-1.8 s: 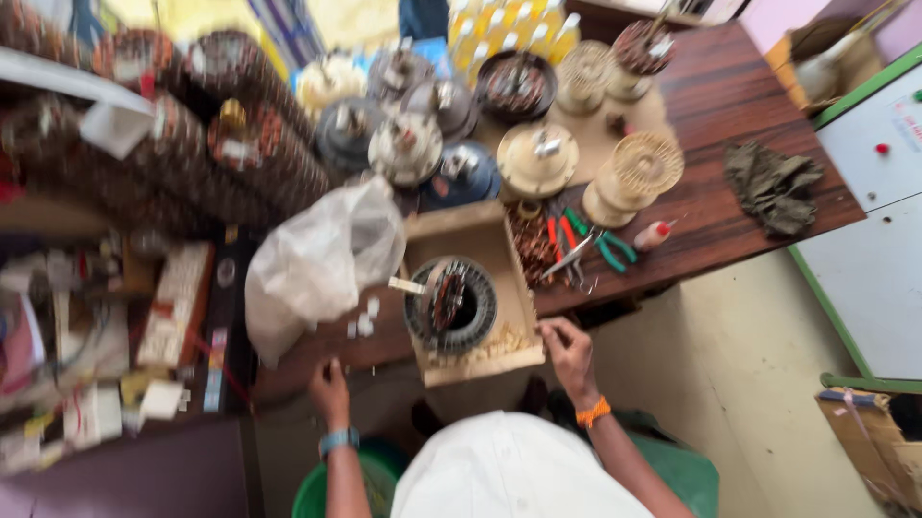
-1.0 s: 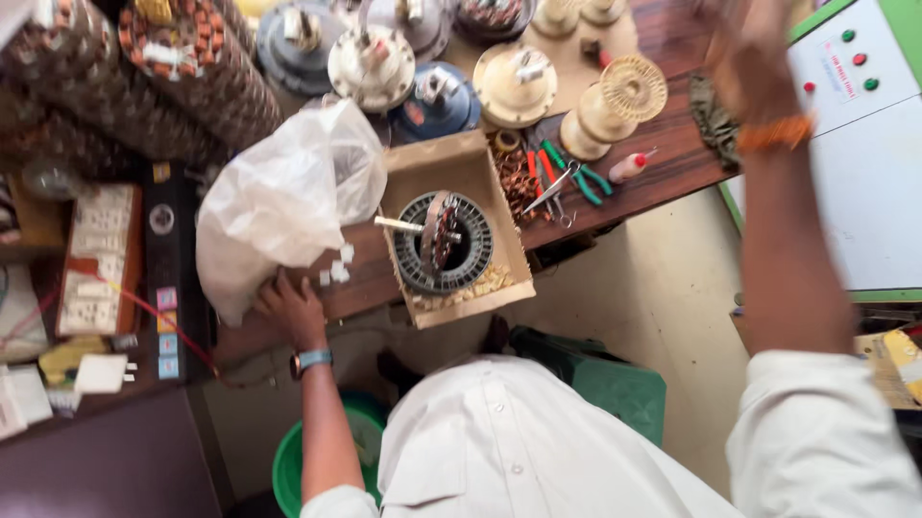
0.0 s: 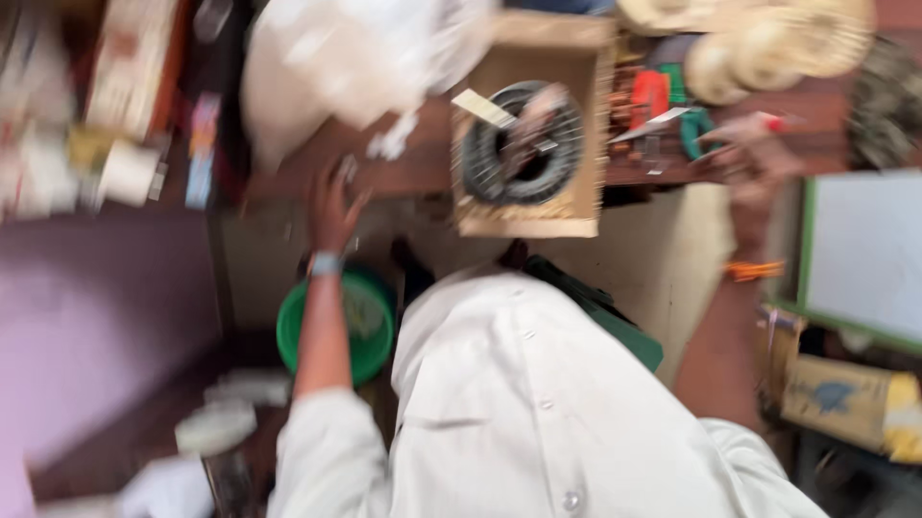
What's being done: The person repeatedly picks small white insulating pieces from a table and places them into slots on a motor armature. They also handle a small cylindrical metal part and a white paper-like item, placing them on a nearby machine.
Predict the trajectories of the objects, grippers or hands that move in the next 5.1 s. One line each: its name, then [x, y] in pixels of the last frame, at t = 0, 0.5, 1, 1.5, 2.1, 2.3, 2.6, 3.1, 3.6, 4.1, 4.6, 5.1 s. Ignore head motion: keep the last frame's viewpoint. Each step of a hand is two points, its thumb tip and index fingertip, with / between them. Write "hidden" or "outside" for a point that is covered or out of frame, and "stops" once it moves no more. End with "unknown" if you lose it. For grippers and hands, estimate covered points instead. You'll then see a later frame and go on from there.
copper-wound motor armature with shaft: [530, 129] [530, 129] [530, 129] [530, 129] [530, 129] [530, 129] [530, 129] [530, 129] [521, 131] [517, 131] [517, 117] [505, 120]
small white insulating piece: [347, 171] [347, 169] [443, 203] [510, 199] [534, 223] [529, 228] [534, 215] [547, 205] [509, 148] hidden hidden hidden
thin small metal rod: hidden hidden hidden [527, 200] [537, 206] [543, 214] [553, 226] hidden hidden hidden hidden [658, 205]
left hand: [366, 187]/[346, 155] [345, 175]/[345, 154] [442, 207]/[442, 200] [503, 202]/[502, 197] [529, 233]/[537, 219] [529, 231]/[527, 224] [530, 208]/[521, 211] [534, 205]/[530, 203] [502, 167]/[492, 131] [508, 156]/[500, 116] [512, 124]/[501, 107] [503, 127]/[488, 111]
right hand: [739, 136]/[725, 141] [743, 190]/[736, 177] outside [522, 204]/[524, 189] [535, 217]/[536, 215] [534, 223]/[540, 223] [539, 225]/[543, 207] [554, 204]/[554, 212] [513, 144]/[521, 146] [518, 140]/[525, 127] [623, 191]/[618, 183] [675, 188]/[669, 178]

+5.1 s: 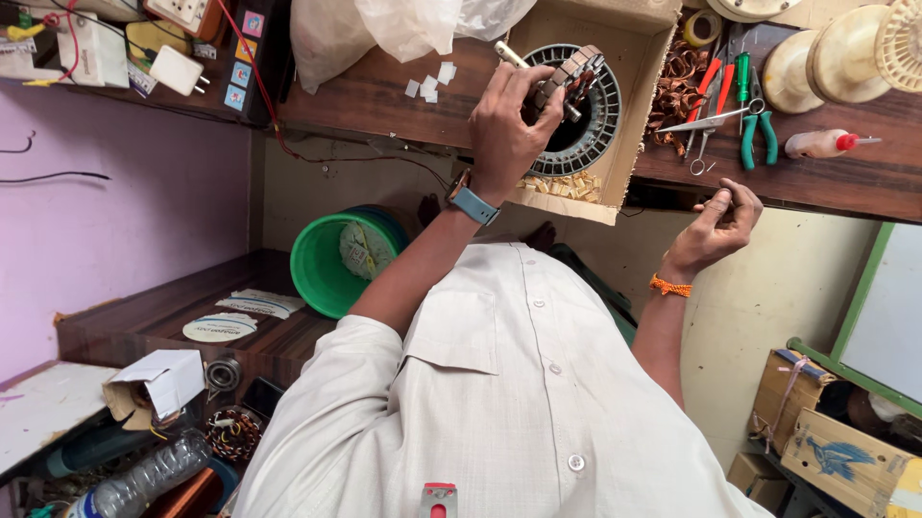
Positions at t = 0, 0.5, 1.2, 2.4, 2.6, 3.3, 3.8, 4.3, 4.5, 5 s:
small white insulating piece: [411, 88] [411, 88] hidden [532, 174] [524, 187] [535, 174] [544, 121] hidden hidden hidden
thin small metal rod: [703, 206] [696, 208] [702, 212] [568, 179] [540, 171] hidden hidden hidden hidden hidden
left hand: [559, 90]/[548, 71] [569, 86]/[554, 74] [425, 145]/[415, 105] [529, 185]/[530, 163] [526, 204]/[526, 187] [537, 174]/[522, 179] [533, 134]/[525, 92] [544, 118]/[549, 73] [560, 115]/[553, 65] [570, 88]/[562, 64]
right hand: [725, 192]/[721, 180] [719, 191]/[716, 182] [723, 209]/[717, 201] [542, 175]/[539, 170] [530, 192]/[534, 193] [542, 186]/[544, 186] [550, 124]/[558, 126] [564, 89]/[574, 94] [578, 109]/[577, 100] [628, 137]/[622, 127]

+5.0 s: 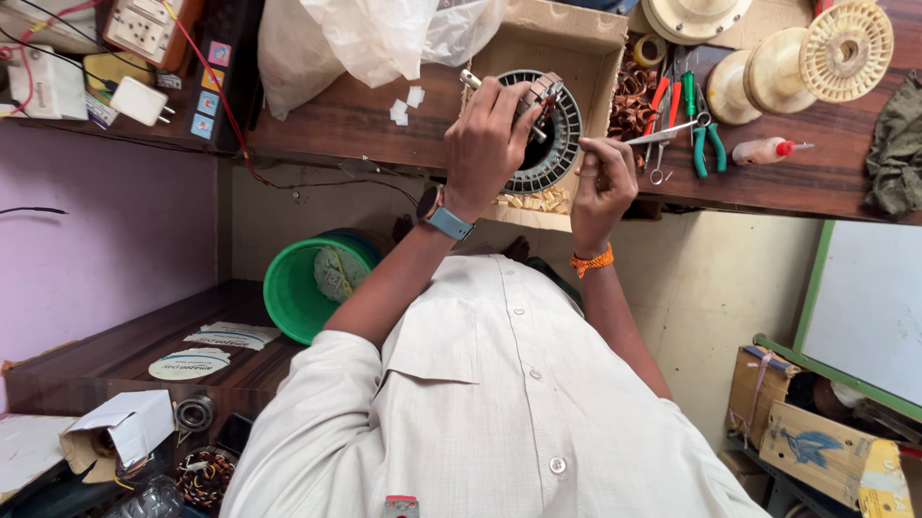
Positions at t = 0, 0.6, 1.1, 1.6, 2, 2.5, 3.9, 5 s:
left hand: [535, 106]/[525, 83] [536, 112]/[517, 74] [537, 114]/[524, 90] [437, 167]/[422, 146] [330, 277]/[330, 279] [375, 270]/[370, 277] [362, 83]/[344, 56] [524, 210]/[531, 150]
right hand: [591, 150]/[585, 141] [610, 171]/[602, 163] [617, 173]/[610, 163] [666, 172]/[660, 159] [649, 236]/[643, 236] [676, 310]/[673, 308] [586, 312]/[585, 312] [536, 192]/[536, 184]

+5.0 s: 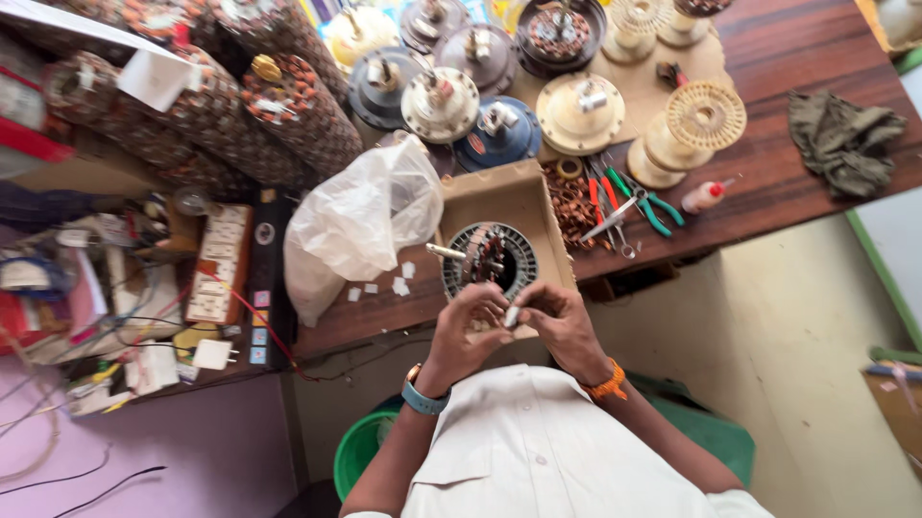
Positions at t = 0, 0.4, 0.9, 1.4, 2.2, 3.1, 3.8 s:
small white insulating piece: [370, 288] [370, 288] [370, 288] [370, 288] [370, 288] [370, 288] [393, 319]
thin small metal rod: hidden hidden [523, 317] hidden hidden hidden [664, 285]
left hand: [509, 333]/[494, 287] [514, 333]/[504, 318] [505, 305]/[494, 313] [474, 307]/[467, 301] [485, 283]/[470, 253] [403, 293]/[399, 285] [403, 338]/[393, 319]
right hand: [520, 313]/[517, 306] [512, 321]/[513, 320] [515, 317]/[513, 307] [516, 310]/[522, 312] [488, 269]/[492, 264] [664, 263]/[656, 261] [669, 287]/[661, 283]

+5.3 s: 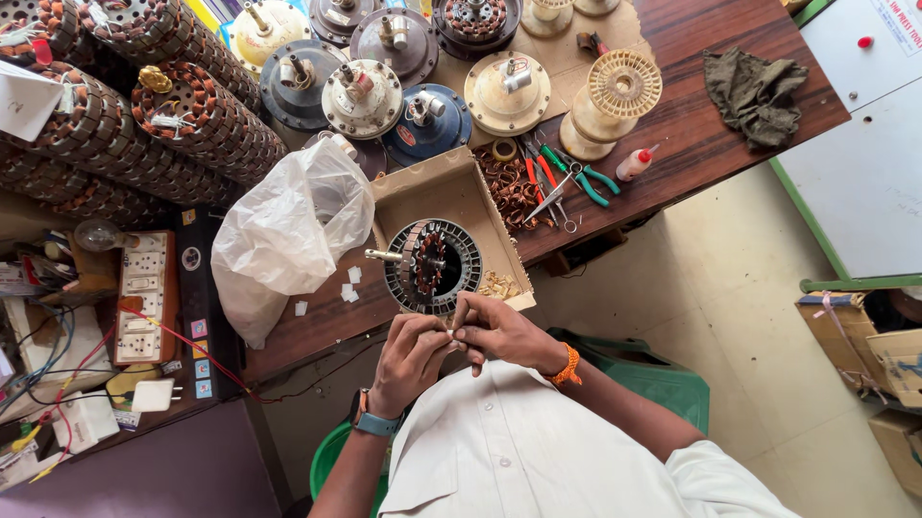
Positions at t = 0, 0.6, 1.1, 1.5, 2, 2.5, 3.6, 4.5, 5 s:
small white insulating piece: [451, 335] [453, 325] [426, 272] hidden hidden hidden hidden hidden hidden
small white insulating piece: [301, 308] [301, 308] [301, 308] [301, 308] [301, 308] [301, 308] [298, 339] [438, 347] [447, 342]
thin small metal rod: hidden hidden hidden hidden hidden [522, 245] [551, 269] hidden hidden
left hand: [452, 344]/[446, 336] [449, 326]/[443, 329] [428, 285]/[410, 267] [431, 277]/[404, 249] [432, 245]/[418, 242] [435, 253]/[419, 248] [324, 334]/[294, 333] [434, 353]/[429, 339] [444, 349]/[441, 334]
right hand: [458, 334]/[461, 333] [463, 328]/[464, 324] [431, 270]/[436, 268] [428, 264]/[427, 256] [494, 250]/[490, 249] [524, 245]/[520, 246] [557, 255]/[550, 256] [445, 344]/[439, 333] [454, 333]/[450, 329]

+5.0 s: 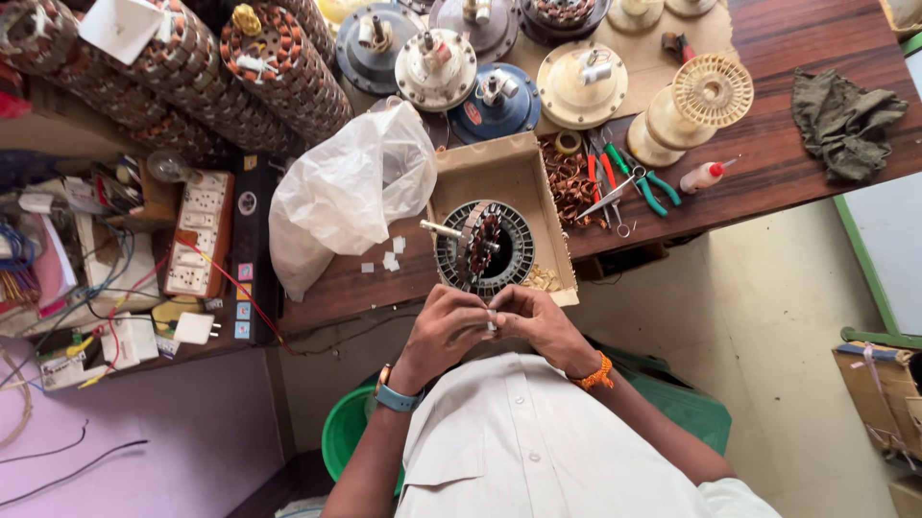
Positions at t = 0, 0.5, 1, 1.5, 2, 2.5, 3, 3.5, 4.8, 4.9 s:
small white insulating piece: [491, 324] [487, 312] [491, 273] hidden hidden hidden hidden hidden hidden hidden
small white insulating piece: [367, 268] [367, 268] [367, 268] [367, 268] [367, 268] hidden hidden hidden [497, 315] [493, 319]
thin small metal rod: hidden hidden hidden hidden hidden [618, 245] [620, 240] [590, 243] hidden hidden
left hand: [488, 330]/[488, 314] [488, 310]/[477, 313] [471, 285]/[455, 264] [474, 257]/[466, 231] [489, 228]/[476, 219] [398, 268]/[380, 255] [399, 304]/[398, 294] [390, 308]/[398, 289] [493, 326]/[490, 312] [495, 325]/[487, 320]
right hand: [497, 316]/[492, 312] [493, 320]/[492, 309] [498, 277]/[502, 274] [480, 237]/[487, 238] [560, 246]/[556, 242] [620, 247]/[612, 243] [623, 244]/[616, 242] [591, 243]/[584, 243] [500, 311]/[502, 310] [499, 314]/[500, 311]

